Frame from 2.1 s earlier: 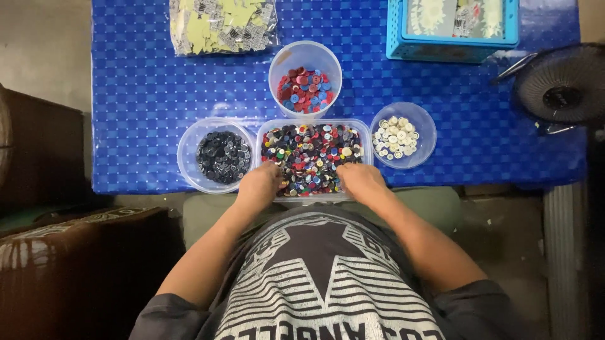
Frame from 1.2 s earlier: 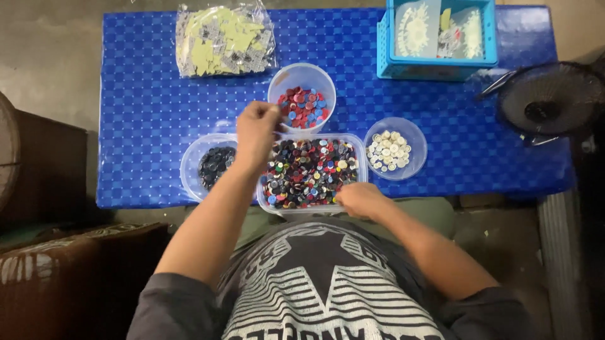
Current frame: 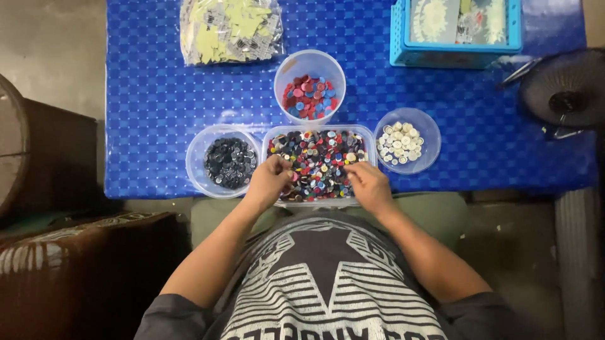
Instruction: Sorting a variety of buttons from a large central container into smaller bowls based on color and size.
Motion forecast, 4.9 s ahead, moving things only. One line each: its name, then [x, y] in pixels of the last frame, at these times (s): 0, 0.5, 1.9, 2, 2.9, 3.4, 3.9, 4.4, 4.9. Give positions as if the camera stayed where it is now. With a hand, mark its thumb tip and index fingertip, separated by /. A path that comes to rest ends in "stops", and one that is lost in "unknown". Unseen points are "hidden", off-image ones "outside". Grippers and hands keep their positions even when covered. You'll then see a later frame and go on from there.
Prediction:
pink button: [294, 176] [307, 84] [306, 87] [306, 87] [306, 87] [306, 87] [306, 87] hidden hidden
left hand: [292, 177]/[291, 171] [301, 118]/[301, 103] [297, 174]/[295, 169] [295, 175]/[293, 169] [286, 174]/[286, 166] [293, 168]/[293, 169] [301, 174]/[298, 174] [300, 155]/[299, 158] [306, 168]/[302, 162]
right hand: [350, 175]/[342, 170] [341, 180]/[338, 175] [341, 181]/[339, 176] [340, 182]/[339, 176] [318, 169]/[324, 167] [329, 131]/[327, 123] [331, 160]/[332, 156] [335, 171]/[337, 169] [330, 130]/[328, 124]

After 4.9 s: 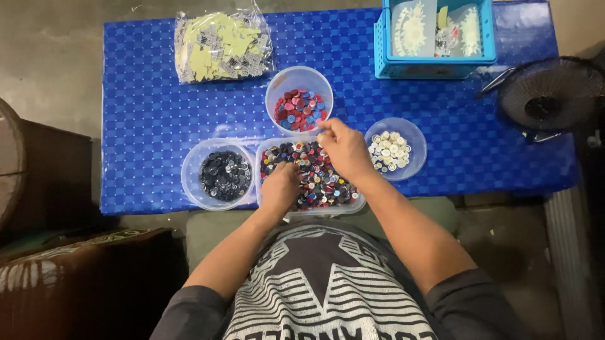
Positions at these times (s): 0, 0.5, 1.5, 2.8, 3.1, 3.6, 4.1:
small white button: hidden hidden hidden [332, 178] [331, 178] [319, 177] [304, 172]
left hand: [299, 178]/[296, 172] [302, 168]/[300, 163] [301, 185]/[294, 187] [297, 113]/[297, 118] [292, 122]/[294, 123] [308, 181]/[310, 175] [303, 182]/[301, 176]
right hand: [320, 140]/[318, 134] [319, 166]/[320, 161] [317, 148]/[314, 144] [330, 179]/[330, 179] [328, 180]/[328, 181] [319, 179]/[317, 182] [307, 176]/[305, 178]

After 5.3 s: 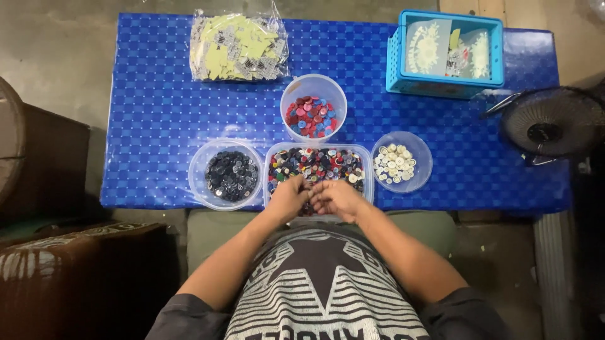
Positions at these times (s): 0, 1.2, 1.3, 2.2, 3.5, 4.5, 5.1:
small white button: [311, 189] [345, 167] [358, 169] hidden hidden hidden hidden
cream button: hidden hidden hidden hidden hidden [291, 164] [318, 192]
left hand: [310, 194]/[308, 191] [306, 189]/[297, 172] [312, 188]/[301, 170] [302, 175]/[301, 167] [313, 184]/[312, 182] [293, 166]/[293, 169] [311, 191]/[311, 186]
right hand: [318, 197]/[311, 192] [352, 173]/[347, 161] [360, 174]/[355, 165] [386, 170]/[386, 171] [333, 188]/[331, 189] [385, 174]/[383, 173] [328, 192]/[328, 188]

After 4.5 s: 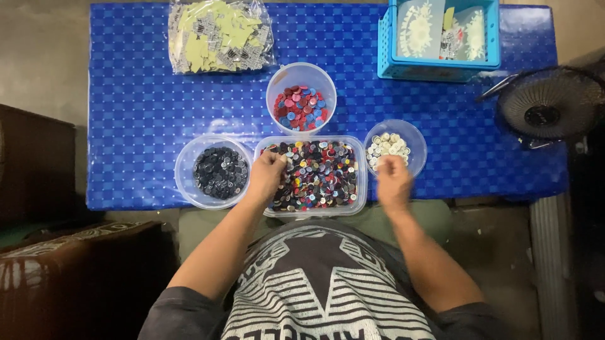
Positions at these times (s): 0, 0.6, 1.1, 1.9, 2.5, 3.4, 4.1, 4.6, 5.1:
cream button: [283, 158] [311, 186] hidden hidden hidden hidden hidden hidden hidden
black button: hidden hidden hidden [286, 169] [293, 179] [298, 182] hidden hidden hidden
left hand: [284, 159]/[284, 163] [304, 185]/[304, 179] [277, 169]/[276, 162] [286, 171]/[288, 169] [293, 166]/[304, 172] [276, 160]/[312, 168] [285, 161]/[310, 165] [286, 160]/[317, 168] [248, 161]/[285, 163]
right hand: [380, 164]/[377, 163] [322, 185]/[321, 181] [369, 169]/[370, 159] [332, 189]/[331, 183] [323, 182]/[321, 176] [300, 188]/[305, 182] [298, 188]/[302, 185] [303, 176]/[310, 185] [321, 138]/[327, 148]

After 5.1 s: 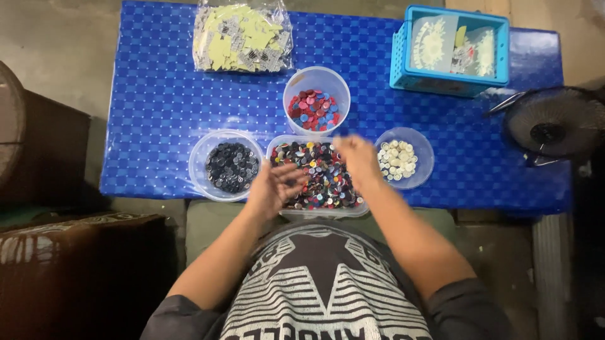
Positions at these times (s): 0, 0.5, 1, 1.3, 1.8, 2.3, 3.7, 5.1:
left hand: [261, 159]/[296, 164] [185, 157]/[231, 148] [282, 181]/[270, 178] [316, 196]/[300, 181] [288, 160]/[312, 166] [291, 169]/[317, 179] [277, 167]/[302, 173] [286, 172]/[306, 181]
right hand: [332, 141]/[338, 151] [346, 171]/[346, 168] [337, 184]/[341, 176] [337, 187]/[341, 178] [341, 184]/[341, 178] [322, 182]/[318, 175] [337, 177]/[337, 174] [335, 179]/[332, 174]

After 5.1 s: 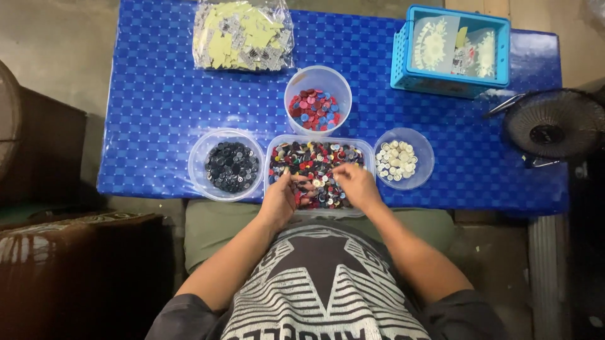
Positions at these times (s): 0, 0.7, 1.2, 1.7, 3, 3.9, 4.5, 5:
dark button: hidden hidden [306, 191] [299, 187] [302, 187] [307, 181] [275, 157] hidden
left hand: [286, 169]/[306, 178] [298, 167]/[318, 181] [306, 189]/[312, 179] [301, 187]/[302, 180] [299, 180]/[310, 179] [306, 170]/[311, 181] [300, 172]/[307, 178] [281, 165]/[307, 166]
right hand: [335, 177]/[332, 172] [321, 169]/[309, 180] [322, 175]/[310, 178] [340, 174]/[335, 167] [360, 150]/[360, 144] [311, 187]/[311, 183] [282, 166]/[280, 159] [311, 191]/[310, 184]

